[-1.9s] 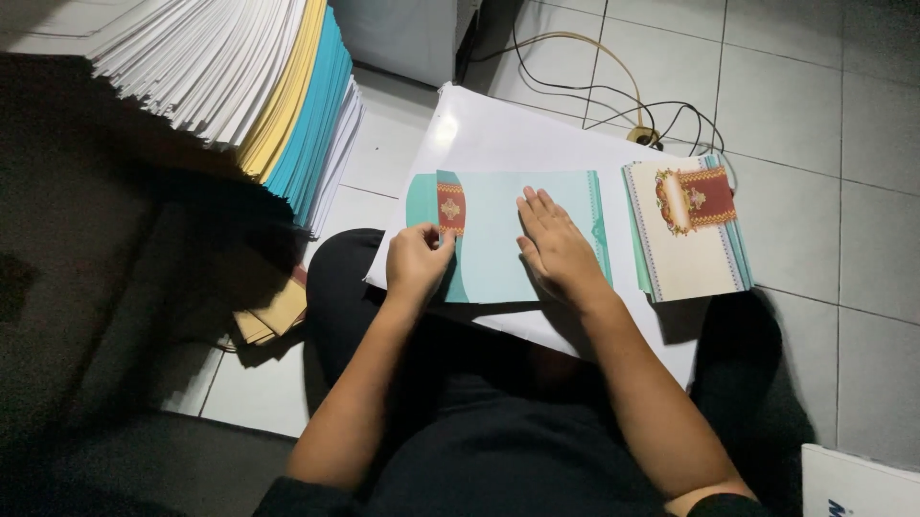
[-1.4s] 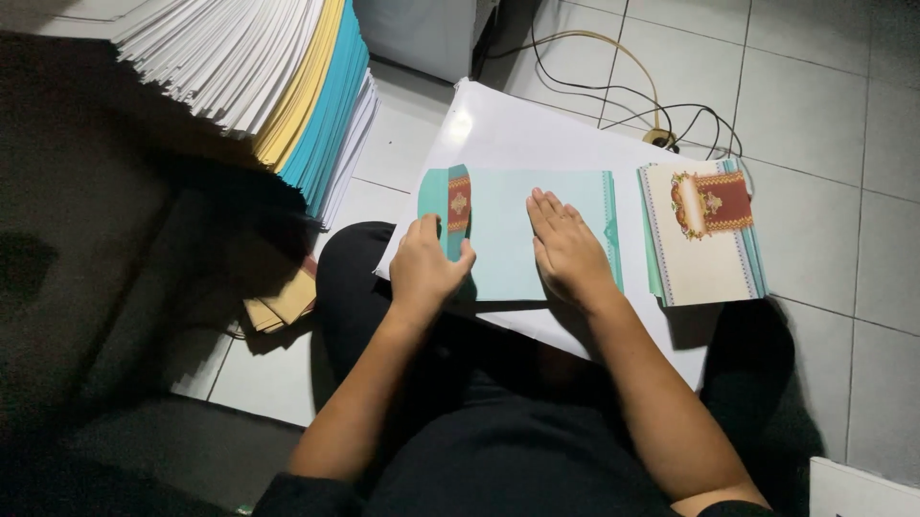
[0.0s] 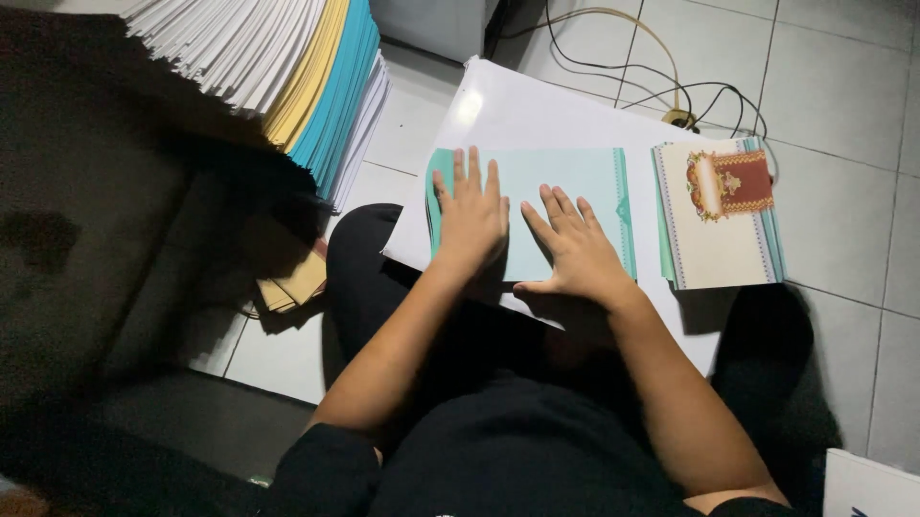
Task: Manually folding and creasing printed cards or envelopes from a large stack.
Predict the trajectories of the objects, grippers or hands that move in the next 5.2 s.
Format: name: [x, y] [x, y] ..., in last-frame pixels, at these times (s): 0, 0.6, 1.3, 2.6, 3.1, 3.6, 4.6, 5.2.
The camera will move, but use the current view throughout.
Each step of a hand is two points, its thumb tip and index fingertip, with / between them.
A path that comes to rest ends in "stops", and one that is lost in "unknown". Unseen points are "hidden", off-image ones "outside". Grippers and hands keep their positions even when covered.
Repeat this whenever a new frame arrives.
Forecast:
left hand: [504, 199]/[493, 164] [512, 205]/[502, 165] [508, 198]/[479, 165] [512, 201]/[475, 162] [513, 203]/[476, 161] [508, 258]/[488, 212] [501, 188]/[475, 153] [500, 190]/[472, 155]
right hand: [519, 290]/[523, 203] [529, 201]/[538, 161] [549, 237]/[590, 199] [565, 222]/[609, 191] [524, 188]/[534, 147] [526, 216]/[535, 173] [564, 227]/[584, 186] [569, 191]/[596, 157]

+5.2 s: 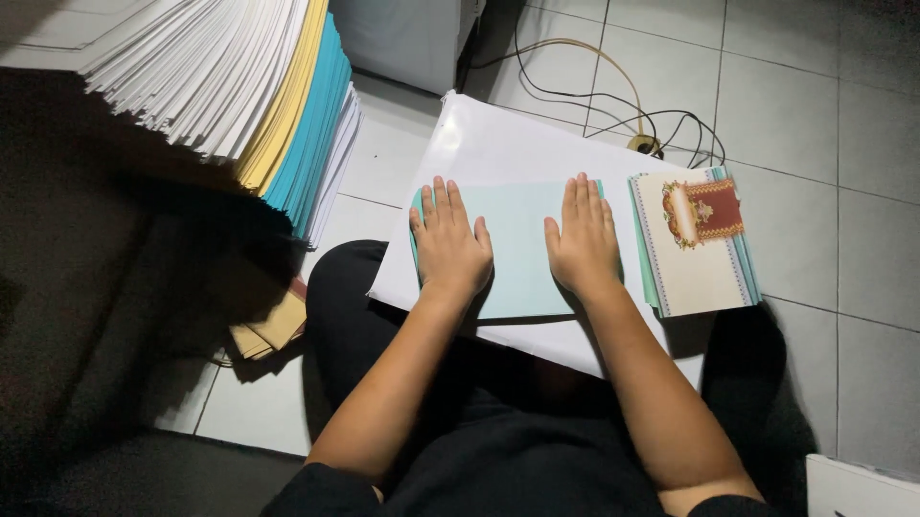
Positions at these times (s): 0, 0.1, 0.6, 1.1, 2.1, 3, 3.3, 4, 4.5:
teal and cream printed folding card: [694, 241] [694, 241] [694, 241] [694, 241] [679, 221] [528, 245] [533, 252] [528, 249] [527, 249]
left hand: [482, 221]/[451, 187] [481, 220]/[450, 187] [529, 234]/[521, 197] [473, 248]/[457, 214] [494, 244]/[495, 235] [470, 241]/[476, 247] [454, 252]/[455, 257] [451, 249]/[450, 256] [452, 249]/[447, 255]
right hand: [548, 218]/[572, 183] [559, 244]/[582, 208] [561, 256]/[582, 217] [562, 251]/[584, 215] [718, 237]/[712, 274] [576, 276]/[584, 238] [595, 278]/[632, 228] [528, 262]/[530, 218] [528, 261]/[528, 217]

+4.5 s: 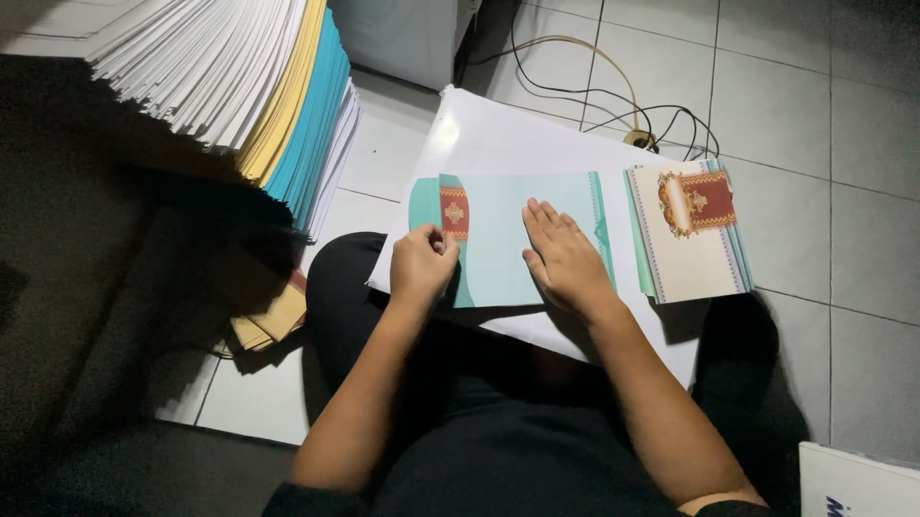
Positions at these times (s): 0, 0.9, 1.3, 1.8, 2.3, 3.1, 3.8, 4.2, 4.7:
left hand: [448, 240]/[444, 247] [427, 258]/[412, 217] [458, 216]/[464, 204] [456, 216]/[463, 177] [489, 223]/[463, 185] [506, 228]/[476, 186] [497, 223]/[470, 184] [498, 268]/[480, 226] [492, 237]/[458, 194]
right hand: [523, 252]/[523, 210] [526, 249]/[525, 208] [527, 250]/[525, 212] [508, 315]/[519, 232] [503, 220]/[516, 178] [514, 239]/[521, 196] [546, 235]/[585, 200] [546, 237]/[589, 203] [498, 241]/[501, 198]

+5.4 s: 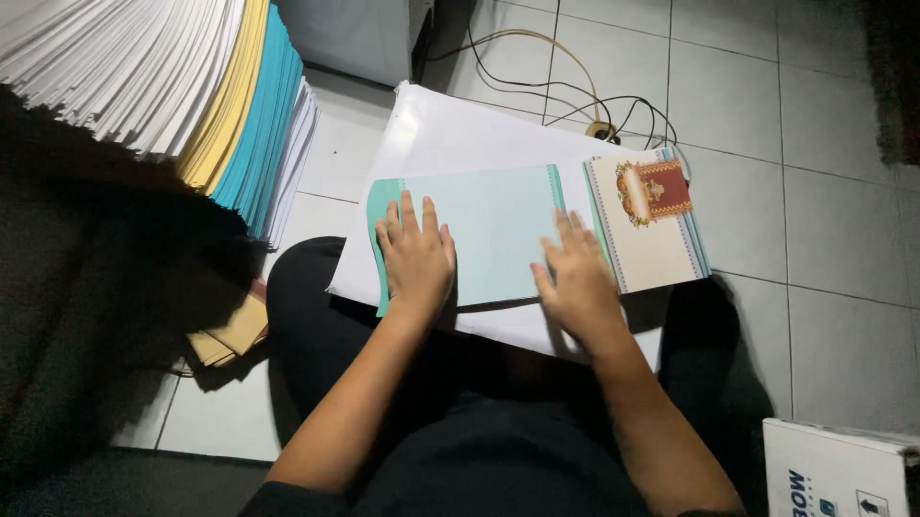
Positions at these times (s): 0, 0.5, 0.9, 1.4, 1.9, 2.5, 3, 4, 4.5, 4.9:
teal and cream printed folding card: [647, 220] [648, 210] [584, 207] [477, 242] [488, 238] [496, 236] [493, 237] [488, 238] [480, 243] [481, 239]
left hand: [445, 228]/[425, 199] [445, 232]/[435, 205] [466, 239]/[469, 214] [449, 243]/[464, 245] [452, 230]/[456, 234] [423, 240]/[420, 246] [420, 238]/[417, 244] [435, 239]/[399, 220] [393, 256]/[361, 204] [406, 212]/[409, 203]
right hand: [537, 261]/[548, 228] [608, 230]/[625, 238] [622, 222]/[626, 244] [530, 231]/[529, 232] [514, 270]/[519, 249] [502, 274]/[513, 226] [491, 250]/[497, 212] [486, 248]/[483, 208] [488, 251]/[485, 209] [481, 318]/[471, 221]

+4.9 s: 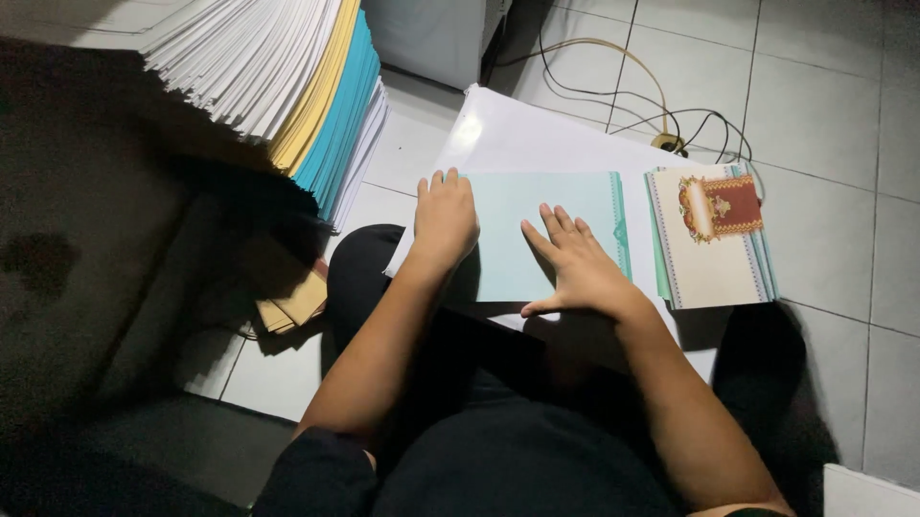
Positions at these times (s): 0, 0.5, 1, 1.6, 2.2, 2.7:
teal and cream printed folding card: [530, 237] [525, 236] [522, 242] [516, 254] [522, 249] [520, 247]
left hand: [460, 207]/[463, 198] [490, 206]/[480, 175] [490, 206]/[478, 177] [492, 216]/[477, 191] [498, 240]/[471, 204] [499, 233]/[463, 198]
right hand: [522, 316]/[522, 221] [525, 318]/[516, 222] [507, 232]/[520, 192] [517, 241]/[526, 201] [528, 262]/[529, 221] [512, 219]/[521, 181]

